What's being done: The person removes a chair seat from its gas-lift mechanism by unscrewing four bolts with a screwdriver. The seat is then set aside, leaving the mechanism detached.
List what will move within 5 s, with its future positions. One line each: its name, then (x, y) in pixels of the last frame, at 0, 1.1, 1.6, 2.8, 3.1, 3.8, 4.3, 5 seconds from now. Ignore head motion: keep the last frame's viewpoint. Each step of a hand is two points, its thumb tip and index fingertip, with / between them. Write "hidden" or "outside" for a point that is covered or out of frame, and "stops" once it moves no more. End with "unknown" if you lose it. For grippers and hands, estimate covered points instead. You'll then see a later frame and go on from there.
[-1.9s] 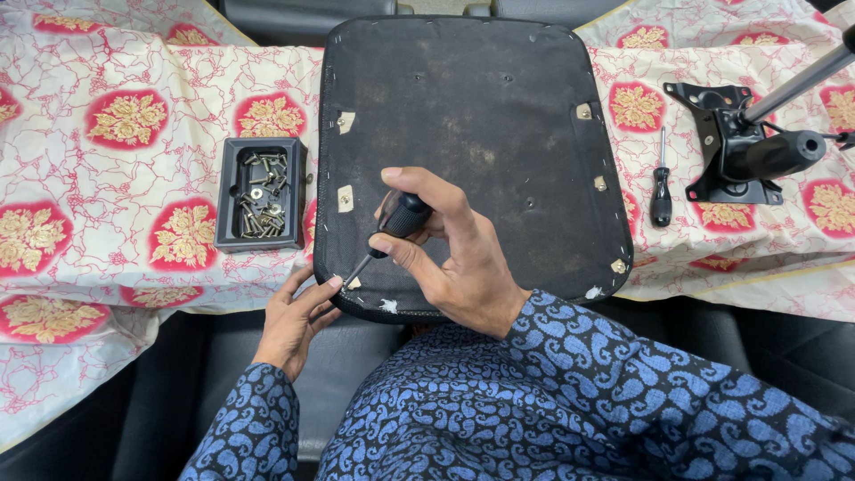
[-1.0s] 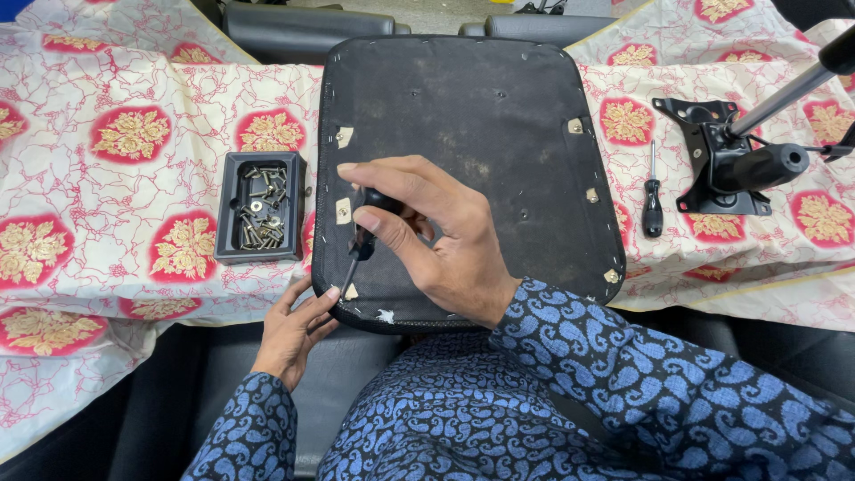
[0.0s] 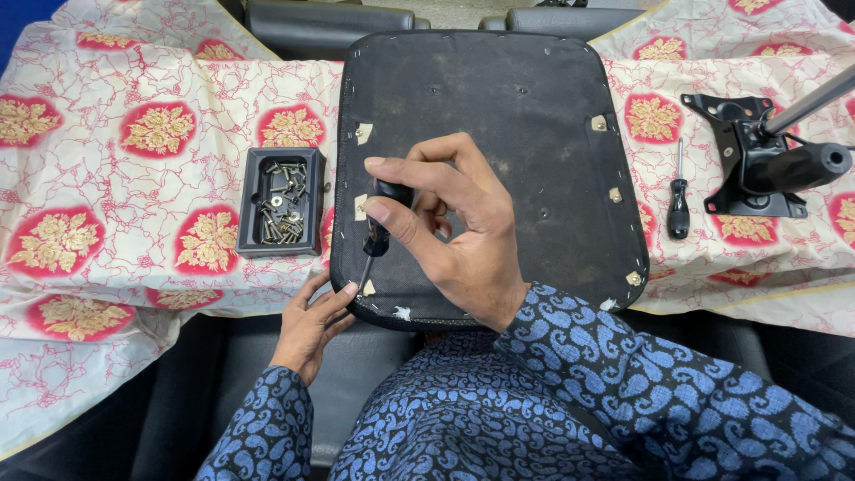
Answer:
black-handled screwdriver: (381, 224) (382, 223) (371, 217) (359, 217) (359, 217) (352, 230) (348, 233) (369, 223)
left hand: (351, 289)/(336, 273) (350, 291)/(323, 266) (364, 306)/(353, 273) (364, 299)/(357, 276) (363, 296)/(357, 280) (364, 300)/(358, 276) stops
right hand: (375, 208)/(375, 165) (393, 213)/(388, 173) (383, 212)/(377, 166) (361, 230)/(350, 167) (364, 227)/(349, 164) (357, 236)/(338, 189) (360, 229)/(331, 195) (356, 205)/(345, 180)

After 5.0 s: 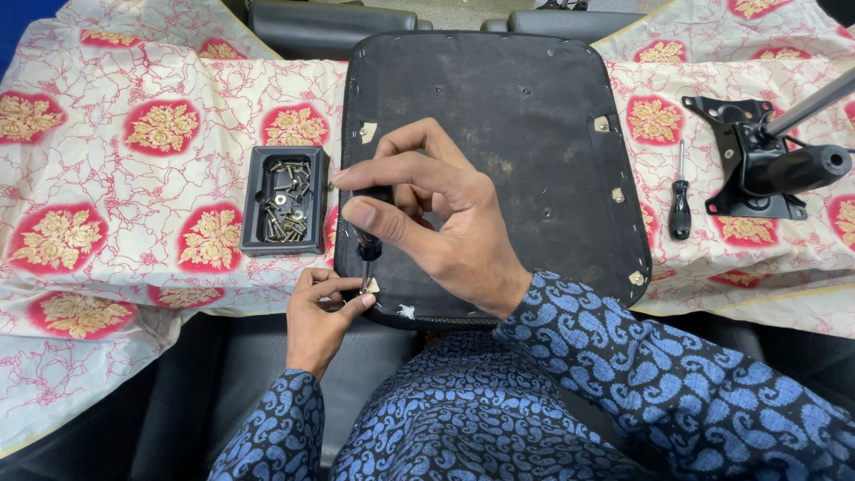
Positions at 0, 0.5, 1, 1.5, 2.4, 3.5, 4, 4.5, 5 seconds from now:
black-handled screwdriver: (370, 227) (368, 225) (368, 219) (348, 226) (345, 232) (336, 242) (342, 229) (353, 230) (363, 224)
right hand: (357, 209)/(346, 183) (381, 209)/(357, 183) (385, 198)/(358, 160) (356, 218)/(338, 187) (346, 225)/(330, 195) (328, 234)/(304, 197) (342, 214)/(323, 189) (338, 218)/(330, 191) (347, 212)/(343, 183)

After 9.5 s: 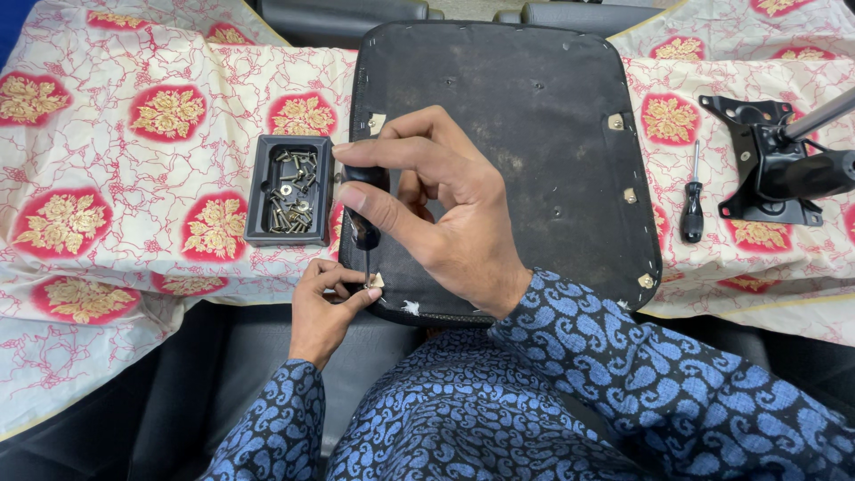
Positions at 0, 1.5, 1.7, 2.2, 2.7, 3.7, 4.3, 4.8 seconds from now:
right hand: (351, 202)/(350, 168) (350, 198)/(352, 163) (358, 188)/(344, 154) (358, 188)/(347, 151) (352, 191)/(348, 160) (360, 186)/(365, 146) (346, 214)/(353, 171) (354, 189)/(358, 153)

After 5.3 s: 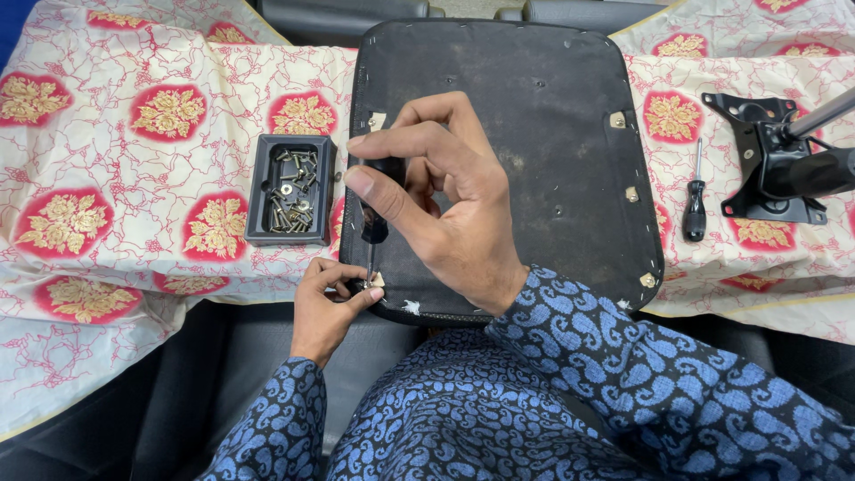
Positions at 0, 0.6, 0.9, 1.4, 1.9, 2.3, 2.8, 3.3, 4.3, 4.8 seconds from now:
black-handled screwdriver: (377, 206) (370, 207) (361, 208) (358, 207) (356, 210) (355, 211) (354, 213) (344, 216) (360, 208) (364, 208)
right hand: (358, 177)/(360, 153) (353, 190)/(347, 143) (352, 194)/(348, 151) (347, 195)/(343, 156) (346, 199)/(341, 161) (346, 199)/(338, 157) (344, 200)/(336, 160) (344, 212)/(325, 167) (335, 195)/(350, 159) (342, 198)/(357, 160)

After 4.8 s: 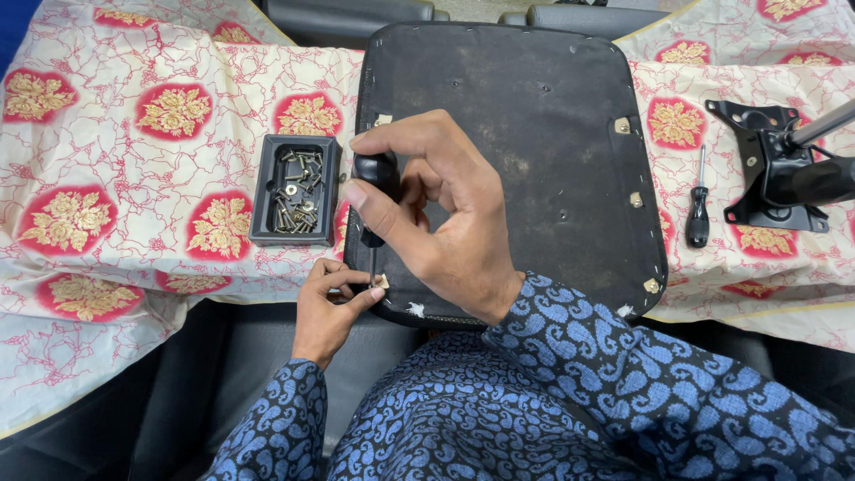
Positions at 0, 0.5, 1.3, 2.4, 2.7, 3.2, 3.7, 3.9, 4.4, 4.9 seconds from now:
right hand: (353, 196)/(368, 159) (360, 200)/(353, 156) (366, 183)/(344, 148) (373, 177)/(354, 134) (350, 191)/(349, 156) (355, 193)/(355, 158) (362, 192)/(359, 151) (369, 186)/(359, 136) (375, 184)/(361, 142) (363, 187)/(358, 142)

